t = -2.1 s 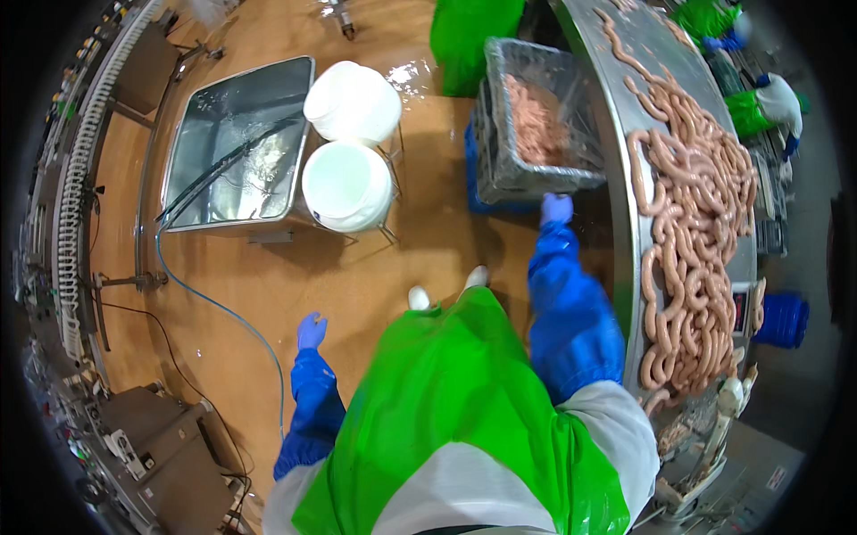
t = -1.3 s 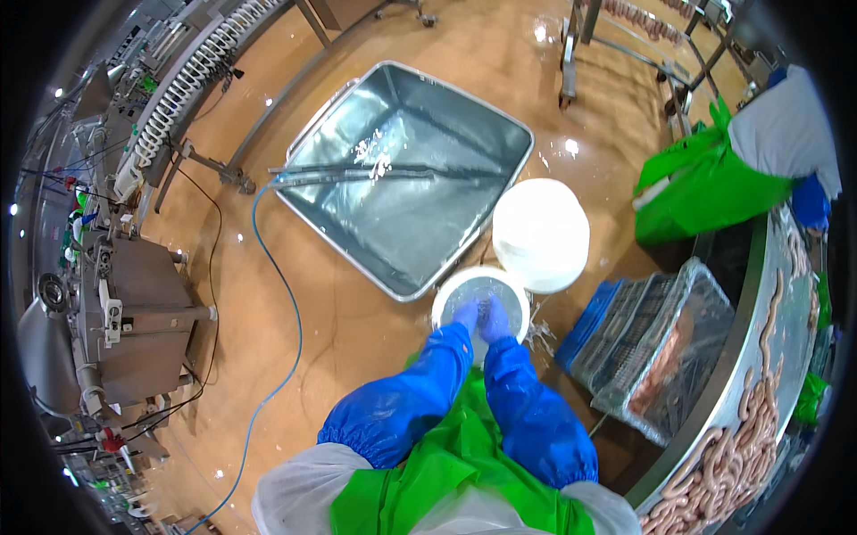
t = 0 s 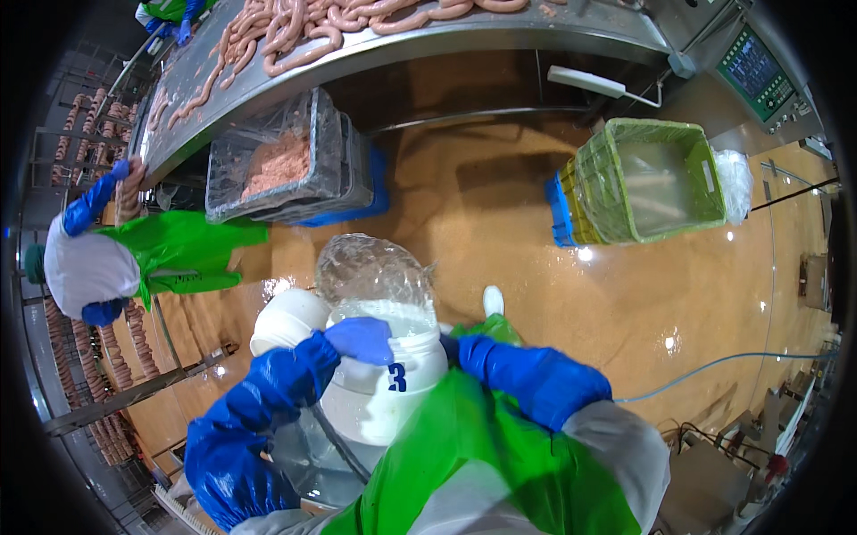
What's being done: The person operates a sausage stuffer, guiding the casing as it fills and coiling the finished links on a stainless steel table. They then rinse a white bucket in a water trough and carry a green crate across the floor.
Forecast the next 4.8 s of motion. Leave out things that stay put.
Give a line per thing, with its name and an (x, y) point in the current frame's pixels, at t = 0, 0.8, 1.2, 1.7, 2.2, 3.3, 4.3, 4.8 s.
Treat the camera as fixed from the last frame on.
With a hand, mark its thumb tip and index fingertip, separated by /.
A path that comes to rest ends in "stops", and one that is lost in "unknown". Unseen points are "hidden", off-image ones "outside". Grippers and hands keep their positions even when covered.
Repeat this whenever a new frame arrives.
white bucket marked 3: (383, 373) (468, 309) (399, 358) (356, 430) (366, 445) (463, 275) (422, 264) (360, 412)
left hand: (390, 356)/(382, 352) (411, 241)/(418, 243) (368, 408)/(373, 397) (374, 466)/(376, 446) (354, 458)/(362, 455) (383, 277)/(403, 269) (357, 306)/(380, 298) (359, 445)/(362, 425)
right hand: (411, 322)/(402, 336) (525, 299)/(510, 303) (411, 310)/(404, 314) (346, 455)/(330, 425) (357, 422)/(372, 428) (524, 225)/(503, 227) (480, 209)/(470, 202) (347, 414)/(322, 386)

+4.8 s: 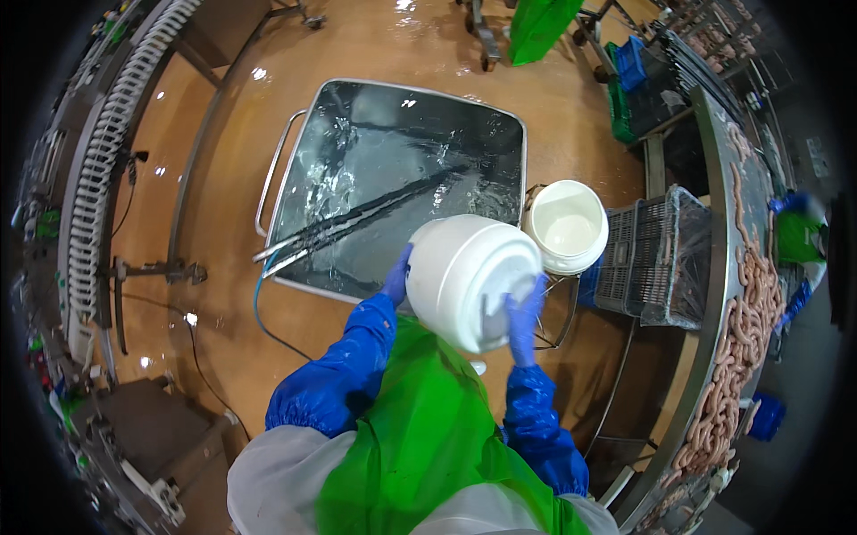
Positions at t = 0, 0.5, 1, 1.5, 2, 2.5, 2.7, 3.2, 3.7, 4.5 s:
white bucket marked 3: (474, 282) (410, 252) (500, 309) (446, 387) (466, 288) (442, 239) (438, 241) (408, 397) (442, 497) (452, 250)
left hand: (409, 245)/(431, 255) (383, 233)/(394, 240) (471, 322)/(464, 318) (396, 429)/(397, 405) (424, 305)/(438, 295) (416, 236)/(420, 245) (461, 233)/(451, 230) (390, 447)/(399, 429) (441, 532)/(440, 519) (409, 249)/(423, 256)
right hand: (504, 294)/(540, 275) (457, 256)/(445, 253) (537, 269)/(518, 261) (445, 330)/(440, 314) (508, 231)/(487, 220) (474, 198)/(461, 202) (488, 225)/(478, 224) (376, 347)/(377, 344) (401, 479)/(404, 469) (481, 213)/(466, 207)

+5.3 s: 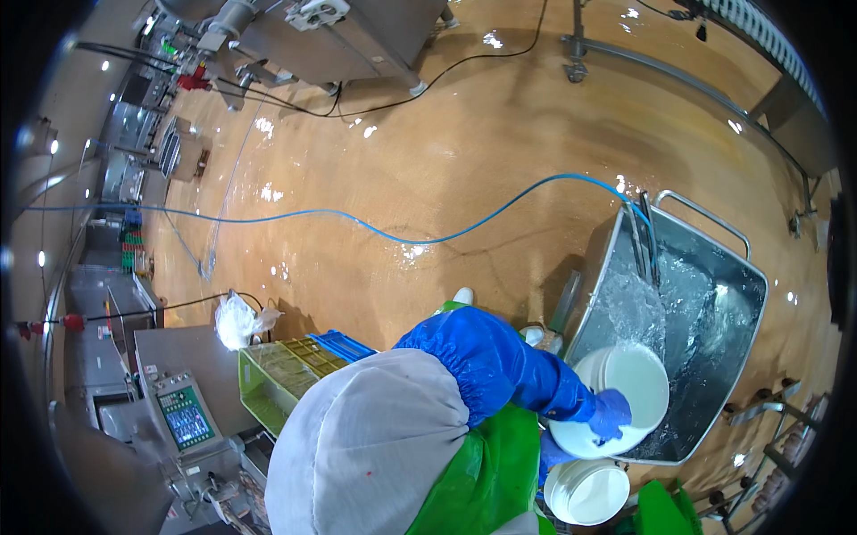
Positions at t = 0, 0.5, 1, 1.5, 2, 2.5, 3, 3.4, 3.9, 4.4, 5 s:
white bucket marked 3: (609, 401) (469, 272) (405, 242) (610, 394) (613, 365) (607, 407) (379, 167) (425, 190) (578, 382) (595, 368) (609, 360)
left hand: (615, 438)/(614, 424) (424, 219)/(435, 229) (365, 190)/(383, 197) (640, 350)/(616, 353) (644, 338)/(624, 334) (634, 412)/(622, 402) (323, 122)/(342, 122) (372, 133)/(386, 153) (604, 332)/(589, 337) (612, 337)/(585, 328) (615, 380)/(609, 365)
right hand: (601, 428)/(601, 415) (551, 293)/(542, 280) (479, 254)/(468, 248) (630, 441)/(634, 421) (632, 406)/(630, 396) (601, 399)/(603, 394) (465, 205)/(463, 188) (499, 239)/(522, 224) (594, 434)/(606, 418) (602, 401)/(595, 408) (570, 415)/(583, 388)

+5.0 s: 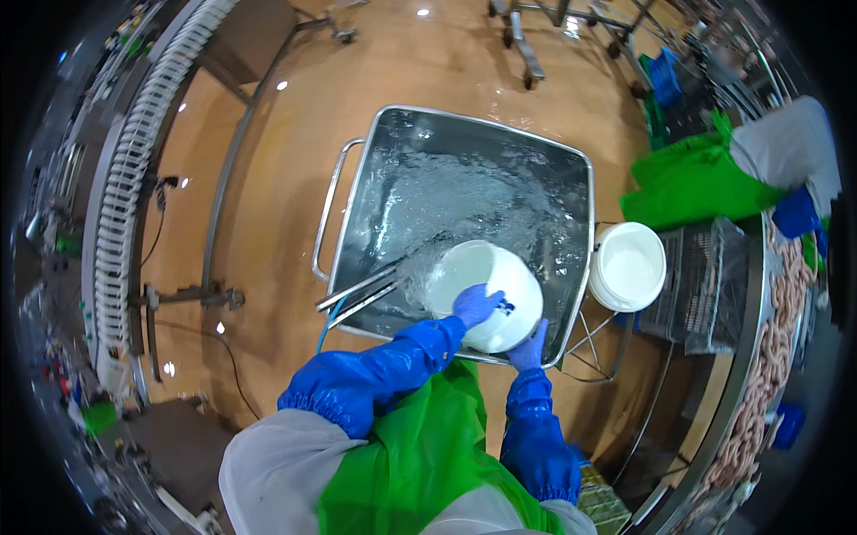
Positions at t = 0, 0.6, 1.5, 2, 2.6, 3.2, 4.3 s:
white bucket marked 3: (485, 296) (369, 274) (491, 301) (527, 265) (566, 247) (529, 294) (543, 385)
left hand: (501, 296)/(489, 298) (301, 213)/(317, 222) (446, 268)/(464, 278) (548, 309)/(532, 295) (550, 156)/(559, 171) (482, 218)/(504, 227) (581, 347)/(555, 347)
right hand: (545, 322)/(518, 310) (469, 287)/(433, 285) (553, 342)/(552, 334) (555, 379)/(536, 368) (621, 327)/(597, 296) (600, 334)/(594, 315) (549, 400)/(542, 384)

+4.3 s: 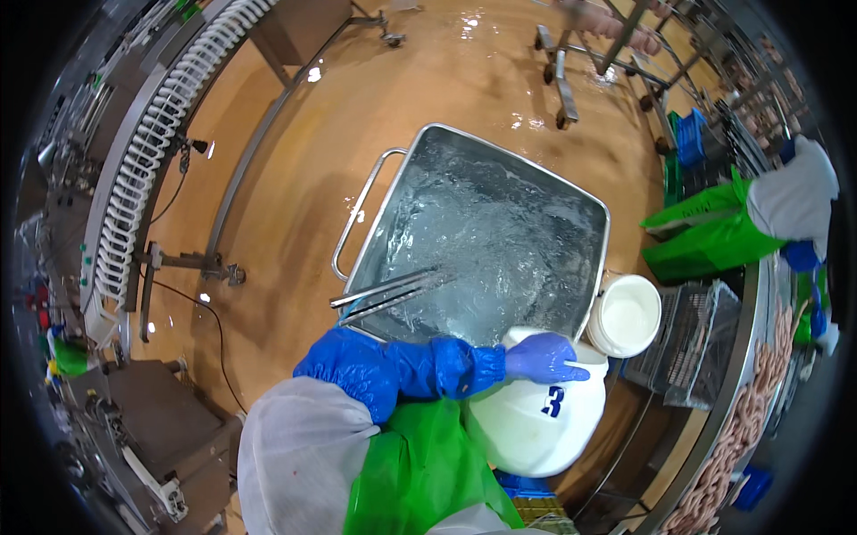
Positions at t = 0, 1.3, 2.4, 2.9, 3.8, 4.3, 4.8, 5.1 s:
white bucket marked 3: (537, 403) (506, 326) (281, 251) (414, 260) (475, 309) (514, 370) (163, 403) (237, 414)
left hand: (580, 372)/(554, 369) (477, 274)/(479, 285) (219, 242)/(228, 225) (335, 225)/(363, 243) (493, 290)/(482, 301) (467, 363)/(468, 362) (129, 411)/(134, 398) (187, 413)/(198, 402)
right hand: (539, 417)/(533, 402) (576, 353)/(563, 348) (374, 245)/(368, 221) (523, 275)/(516, 252) (535, 309)/(514, 308) (519, 339)/(507, 326) (192, 371)/(191, 366) (286, 389)/(277, 377)

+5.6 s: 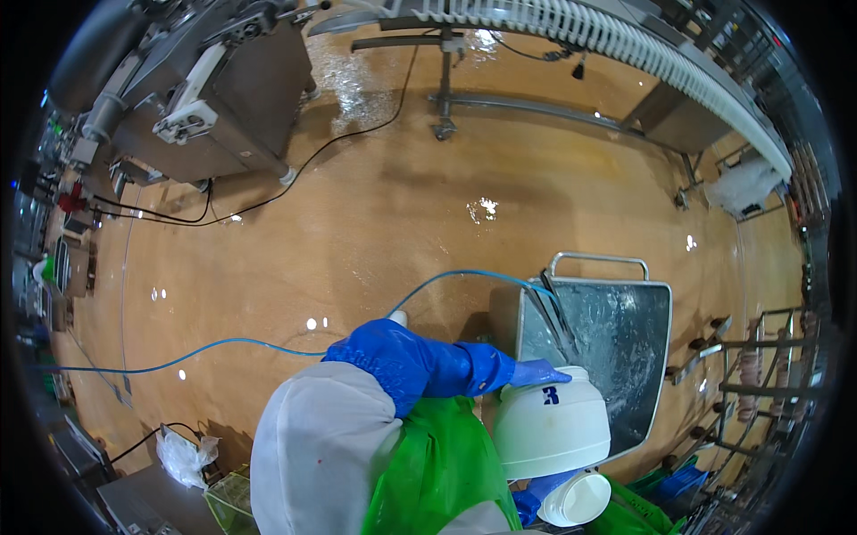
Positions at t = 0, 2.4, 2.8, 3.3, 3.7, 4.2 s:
white bucket marked 3: (552, 424) (498, 329) (558, 440) (538, 405) (555, 431) (360, 341)
left hand: (567, 379)/(553, 385) (476, 266)/(479, 286) (578, 410)/(558, 409) (558, 387)/(536, 384) (573, 458)/(563, 448) (314, 302)/(333, 302)
right hand: (577, 459)/(584, 449) (558, 373)/(559, 359) (587, 472)/(587, 461) (563, 429)/(554, 419) (527, 461)/(553, 459) (439, 362)/(427, 345)

